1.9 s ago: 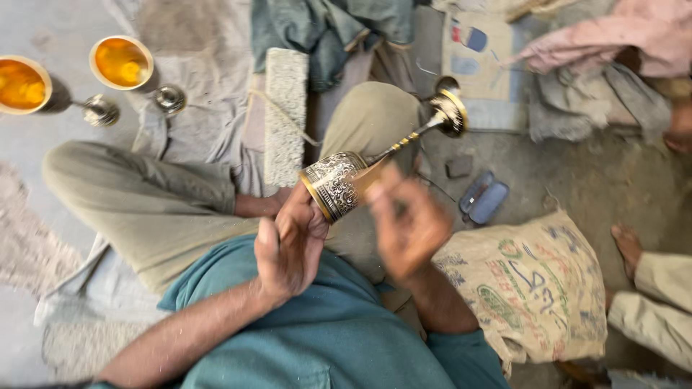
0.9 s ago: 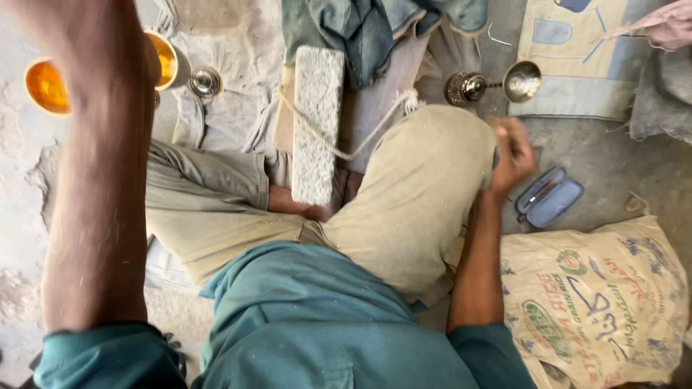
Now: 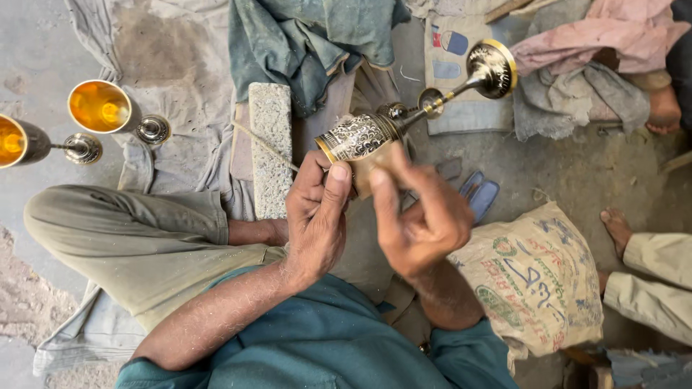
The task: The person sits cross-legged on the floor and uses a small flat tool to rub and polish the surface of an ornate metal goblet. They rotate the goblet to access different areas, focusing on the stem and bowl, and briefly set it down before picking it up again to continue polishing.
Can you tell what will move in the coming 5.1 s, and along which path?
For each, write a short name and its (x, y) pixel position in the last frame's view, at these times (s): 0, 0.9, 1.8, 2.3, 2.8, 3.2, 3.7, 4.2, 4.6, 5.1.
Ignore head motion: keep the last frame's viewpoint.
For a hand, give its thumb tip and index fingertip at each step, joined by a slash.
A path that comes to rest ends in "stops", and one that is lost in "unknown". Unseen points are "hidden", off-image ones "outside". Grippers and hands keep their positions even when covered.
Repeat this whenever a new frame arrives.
ornate engraved metal goblet: (400, 123) (398, 144) (222, 73) (178, 55) stops
ornate engraved metal goblet: (415, 108) (415, 108) (415, 108) (409, 64) (520, 106) (459, 208) (390, 206) (382, 200) (393, 203) (404, 198)
small flat brown polishing tool: (373, 173) (363, 198) hidden hidden (537, 148) (447, 177) (385, 228) (369, 236) (373, 233) (395, 223)
left hand: (333, 170)/(345, 172) (309, 166)/(320, 175) unknown
right hand: (391, 159)/(407, 132) (400, 174)/(411, 156) (409, 135)/(413, 129) (426, 93)/(428, 94) (556, 145)/(546, 138) (474, 171)/(464, 166) (392, 231)/(408, 212) (380, 235)/(392, 221) (392, 232)/(401, 212) (391, 238)/(397, 217)

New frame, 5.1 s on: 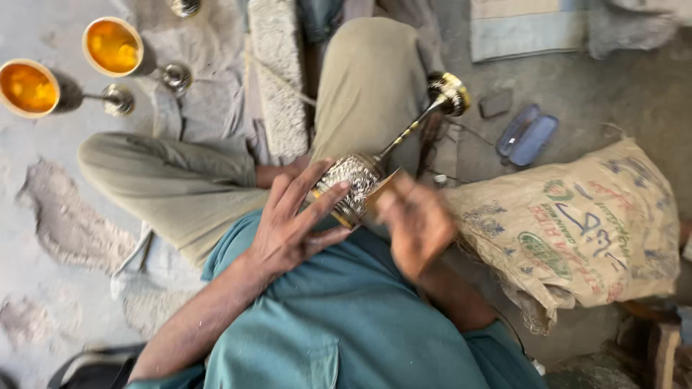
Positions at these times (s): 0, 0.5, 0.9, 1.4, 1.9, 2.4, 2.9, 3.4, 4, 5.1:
ornate engraved metal goblet: (376, 161) (368, 174) (363, 180) (373, 167) (359, 176) (363, 178) (386, 180) (382, 189) (382, 185) (377, 181)
small flat brown polishing tool: (383, 189) (388, 175) (383, 193) (346, 225) (350, 212) (387, 173) (373, 199) (385, 168) (395, 173) (383, 219)
left hand: (344, 243)/(338, 187) (340, 241)/(318, 175) (339, 250)/(317, 179) (336, 236)/(316, 176) (330, 236)/(317, 173) (336, 245)/(309, 201) (341, 240)/(358, 238) (354, 259)/(371, 252) (338, 243)/(343, 226) (343, 246)/(320, 187)
right hand: (379, 206)/(385, 183) (392, 182)/(402, 166) (385, 204)/(398, 184) (369, 208)/(378, 187) (361, 210)/(369, 192) (386, 209)/(391, 195) (377, 187)/(382, 161) (384, 192)/(382, 169) (406, 197)/(411, 178) (396, 206)/(411, 188)

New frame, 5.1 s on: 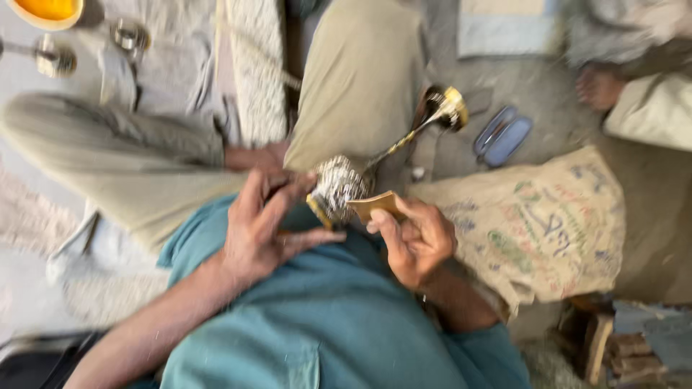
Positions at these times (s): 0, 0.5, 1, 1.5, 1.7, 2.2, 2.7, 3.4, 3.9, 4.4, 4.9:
ornate engraved metal goblet: (370, 166) (358, 157) (367, 168) (301, 225) (314, 236) (305, 234) (302, 233) (308, 231) (304, 230) (302, 230) (292, 237)
small flat brown polishing tool: (374, 206) (340, 215) (311, 188) (387, 227) (407, 222) (430, 154) (399, 139) (434, 152) (477, 165) (399, 145) (420, 123)
left hand: (331, 236)/(308, 173) (323, 238)/(296, 174) (319, 243)/(290, 190) (235, 237)/(224, 202) (194, 248)/(198, 235) (279, 328)/(220, 285) (284, 323)/(279, 297) (274, 319)/(307, 311) (279, 317)/(312, 317) (288, 329)/(312, 322) (254, 316)/(236, 276)
right hand: (388, 193)/(405, 175) (355, 221)/(360, 202) (324, 189)/(320, 168) (418, 228)/(426, 226) (411, 210)/(423, 215) (444, 164)/(460, 150) (421, 148)/(444, 134) (426, 155)/(434, 143) (439, 169)/(460, 155) (433, 167)/(433, 162) (434, 125)/(424, 103)

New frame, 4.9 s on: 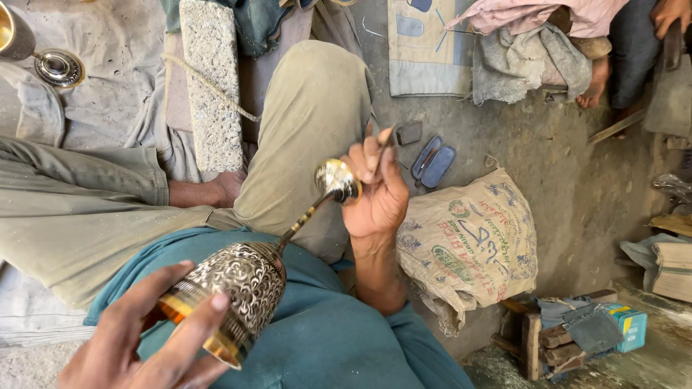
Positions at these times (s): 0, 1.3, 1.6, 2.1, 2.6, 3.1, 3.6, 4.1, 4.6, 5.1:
ornate engraved metal goblet: (276, 251) (284, 238) (287, 238) (297, 239) (303, 244) (302, 255) (308, 249) (317, 258) (315, 263) (250, 246)
small flat brown polishing tool: (384, 149) (366, 167) (409, 171) (401, 164) (352, 160) (356, 172) (407, 169) (366, 171) (365, 174) (351, 171)
left hand: (233, 337)/(223, 291) (245, 306)/(279, 301) (249, 305)/(297, 314) (233, 309)/(315, 314) (270, 343)/(312, 329) (265, 309)/(336, 316) (270, 319)/(329, 329) (275, 327)/(315, 331) (270, 317)/(325, 313) (240, 318)/(173, 252)
right hand: (394, 151)/(386, 133) (387, 179)/(398, 174) (404, 169)/(421, 166) (381, 172)/(392, 163) (373, 165)/(385, 151) (382, 173)/(391, 161) (387, 176)/(392, 168) (379, 178)/(391, 166) (381, 173)/(390, 160) (364, 176)/(371, 157)

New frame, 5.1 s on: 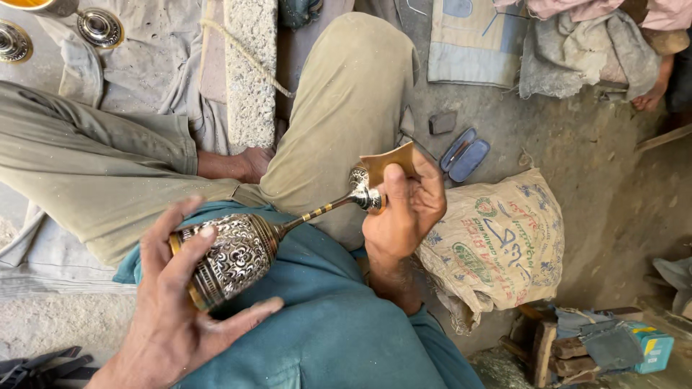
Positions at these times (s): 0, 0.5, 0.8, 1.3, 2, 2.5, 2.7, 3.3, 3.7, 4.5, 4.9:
ornate engraved metal goblet: (277, 232) (286, 231) (292, 232) (301, 233) (311, 250) (316, 252) (322, 253) (328, 252) (335, 259) (289, 242) (300, 239)
small flat brown polishing tool: (387, 164) (394, 169) (399, 178) (403, 165) (380, 171) (411, 163) (377, 171) (379, 166) (382, 167) (403, 152) (431, 179)
left hand: (260, 303)/(202, 233) (267, 287)/(270, 272) (265, 265)/(281, 278) (277, 288)/(317, 309) (284, 318)/(329, 323) (270, 300)/(338, 321) (279, 304)/(351, 317) (287, 311)/(350, 323) (297, 326)/(343, 322) (268, 304)/(231, 307) (294, 311)/(322, 332)
right hand: (400, 171)/(411, 151) (413, 178)/(419, 174) (410, 179)/(432, 170) (388, 178)/(399, 169) (402, 174)/(413, 165) (420, 167)/(433, 152) (407, 172)/(415, 161) (397, 175)/(404, 163) (386, 175)/(394, 158) (402, 162)/(419, 140) (406, 177)/(416, 166)

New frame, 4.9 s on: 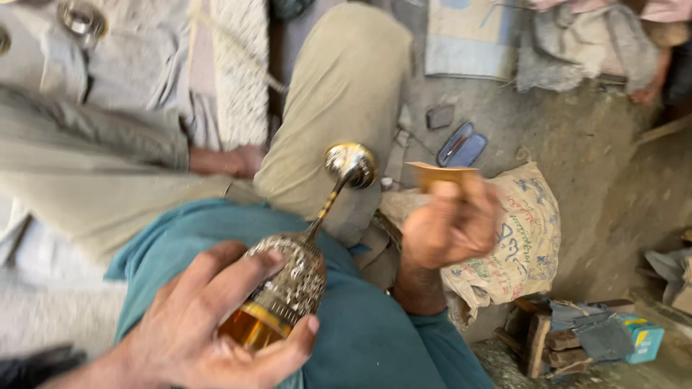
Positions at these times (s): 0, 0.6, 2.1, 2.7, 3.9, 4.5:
ornate engraved metal goblet: (306, 240) (307, 245) (320, 241) (322, 237) (305, 231) (298, 215)
small flat brown polishing tool: (441, 177) (362, 175) (425, 158) (423, 156) hidden hidden
left hand: (299, 314)/(328, 337) (291, 308)/(326, 324) (304, 306)/(338, 321) (299, 292)/(340, 315) (294, 286)/(302, 280) (216, 258)/(295, 286)
right hand: (416, 176)/(426, 164) (396, 174)/(400, 167) (431, 167)/(450, 153) (413, 159)/(430, 146) (379, 203)/(368, 174) (382, 194)/(370, 171)

